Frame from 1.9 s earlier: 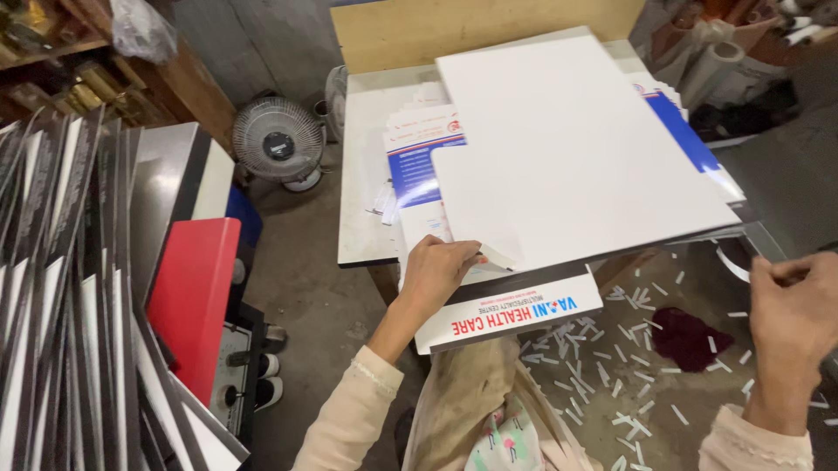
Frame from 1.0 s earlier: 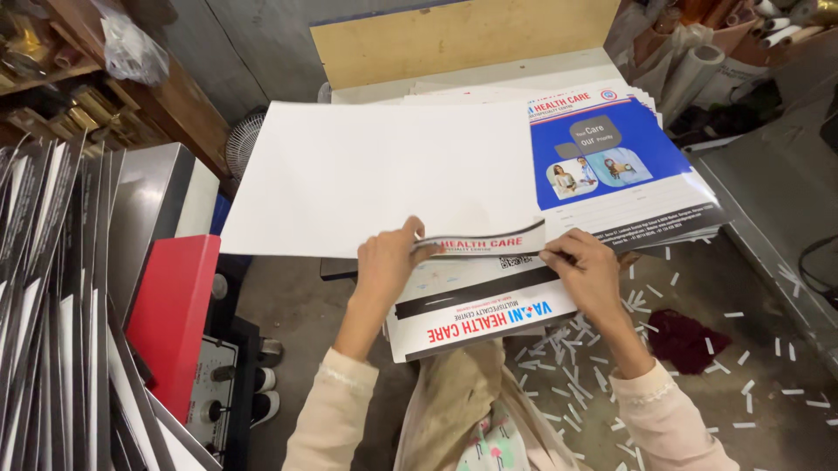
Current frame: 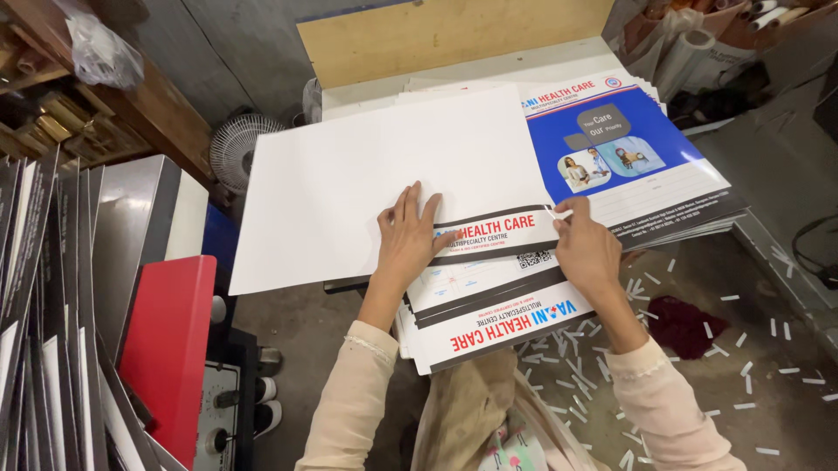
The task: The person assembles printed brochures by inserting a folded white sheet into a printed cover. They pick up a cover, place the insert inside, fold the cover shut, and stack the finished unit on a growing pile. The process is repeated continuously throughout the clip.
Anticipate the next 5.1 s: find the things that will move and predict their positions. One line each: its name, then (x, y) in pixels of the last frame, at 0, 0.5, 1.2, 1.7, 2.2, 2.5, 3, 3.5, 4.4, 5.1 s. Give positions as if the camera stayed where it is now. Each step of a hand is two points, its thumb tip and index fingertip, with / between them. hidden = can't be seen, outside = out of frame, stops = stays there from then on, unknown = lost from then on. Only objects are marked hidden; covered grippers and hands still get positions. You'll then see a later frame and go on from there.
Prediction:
printed health care folder sheet: (393, 190) (370, 199) (355, 209) (358, 214) (351, 218) (392, 204) (111, 216) outside outside hidden
printed health care folder sheet: (560, 177) (560, 177) (560, 177) (560, 177) (560, 177) (560, 177) (560, 177) (560, 177) (560, 177) (429, 156)
left hand: (458, 239)/(436, 197) (456, 230)/(434, 197) (452, 231)/(433, 200) (493, 249)/(491, 212) (513, 261)/(487, 217) (448, 268)/(448, 244) (151, 369)/(177, 326) outside (330, 405)/(281, 341) (437, 335)/(388, 289)
right hand: (558, 223)/(565, 209) (552, 221)/(571, 185) (495, 259)/(497, 208) (505, 251)/(528, 191) (527, 238)/(521, 219) (553, 252)/(545, 248) (249, 337)/(185, 305) unknown

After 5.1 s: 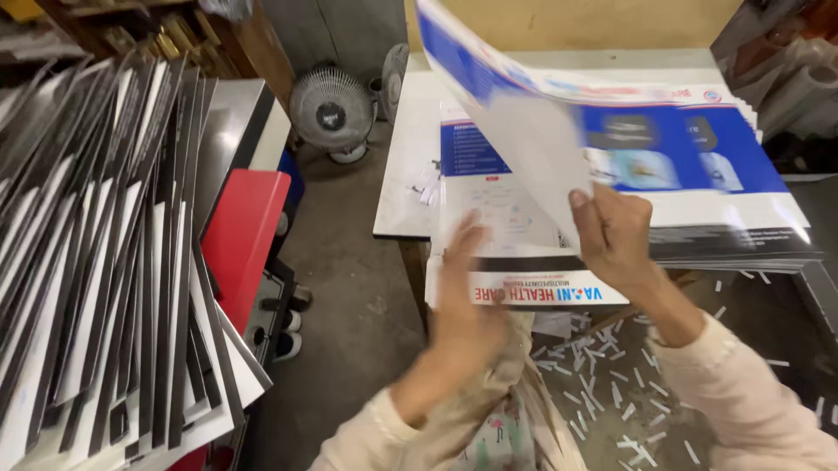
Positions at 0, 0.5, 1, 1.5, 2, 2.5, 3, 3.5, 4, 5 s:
printed health care folder sheet: (524, 131) (490, 94) (495, 161) (485, 159) (520, 150) (635, 123) (639, 143) (628, 143) (614, 143) (623, 150)
left hand: (506, 287)/(474, 234) (538, 217)/(581, 183) (511, 236)/(509, 227) (550, 232)/(538, 194) (488, 217)/(494, 196) (476, 211)/(487, 183) (512, 257)/(507, 216) (522, 273)/(538, 242) (523, 246)/(523, 242) (521, 267)/(532, 252)
right hand: (578, 207)/(580, 204) (712, 225)/(688, 240) (579, 236)/(594, 220) (584, 218)/(586, 174) (663, 291)/(654, 272) (545, 260)/(526, 249) (527, 254)/(521, 241) (551, 254)/(553, 248) (532, 239)/(531, 231) (530, 255)/(528, 248)

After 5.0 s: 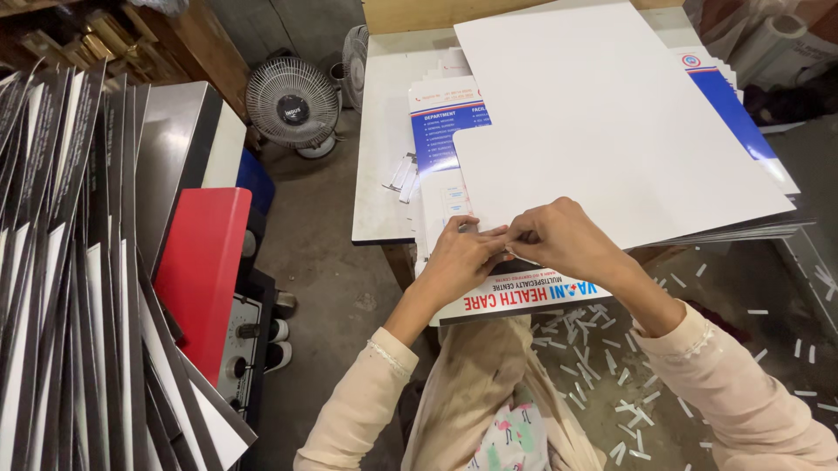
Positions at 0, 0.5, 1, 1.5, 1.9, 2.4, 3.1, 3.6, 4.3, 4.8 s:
printed health care folder sheet: (602, 128) (601, 130) (604, 128) (527, 149) (416, 154) (413, 162) (424, 159) (433, 179) outside outside
small white tape backing strip: (511, 246) (509, 244) (715, 243) hidden hidden hidden hidden hidden hidden hidden
left hand: (504, 258)/(514, 241) (501, 256)/(511, 242) (502, 245)/(505, 235) (546, 286)/(542, 284) (481, 219)/(453, 198) (485, 204)/(467, 169) (538, 282)/(526, 217) (464, 242)/(471, 208) outside/(7, 459) outside/(146, 410)
right hand: (512, 247)/(510, 239) (513, 246)/(515, 240) (705, 245)/(726, 241) (585, 281)/(586, 274) (602, 233)/(603, 231) (533, 230)/(550, 174) (573, 277)/(578, 231) (529, 278)/(555, 245) outside outside

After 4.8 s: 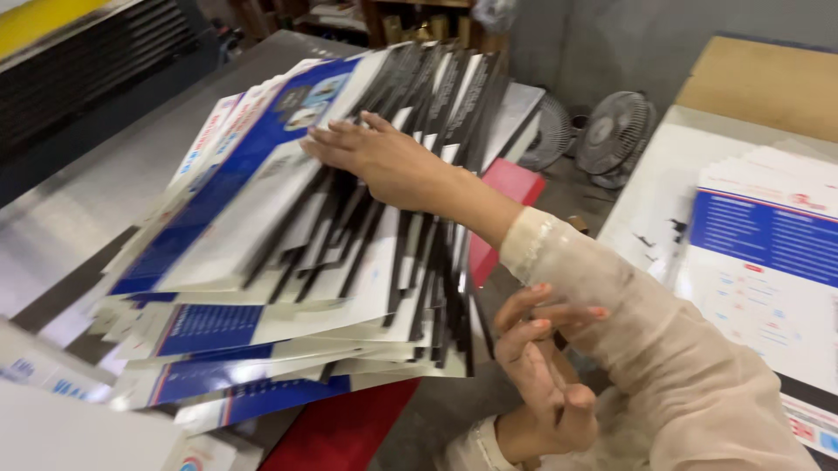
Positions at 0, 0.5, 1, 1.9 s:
printed health care folder sheet: (262, 164) (350, 138) hidden hidden
printed health care folder sheet: (779, 268) (779, 268) outside outside
left hand: (579, 392)/(535, 313) (714, 442)/(725, 331) (723, 385)/(713, 306) (754, 339)/(790, 328)
right hand: (382, 172)/(313, 149) (778, 444)/(772, 347) outside/(823, 389) outside

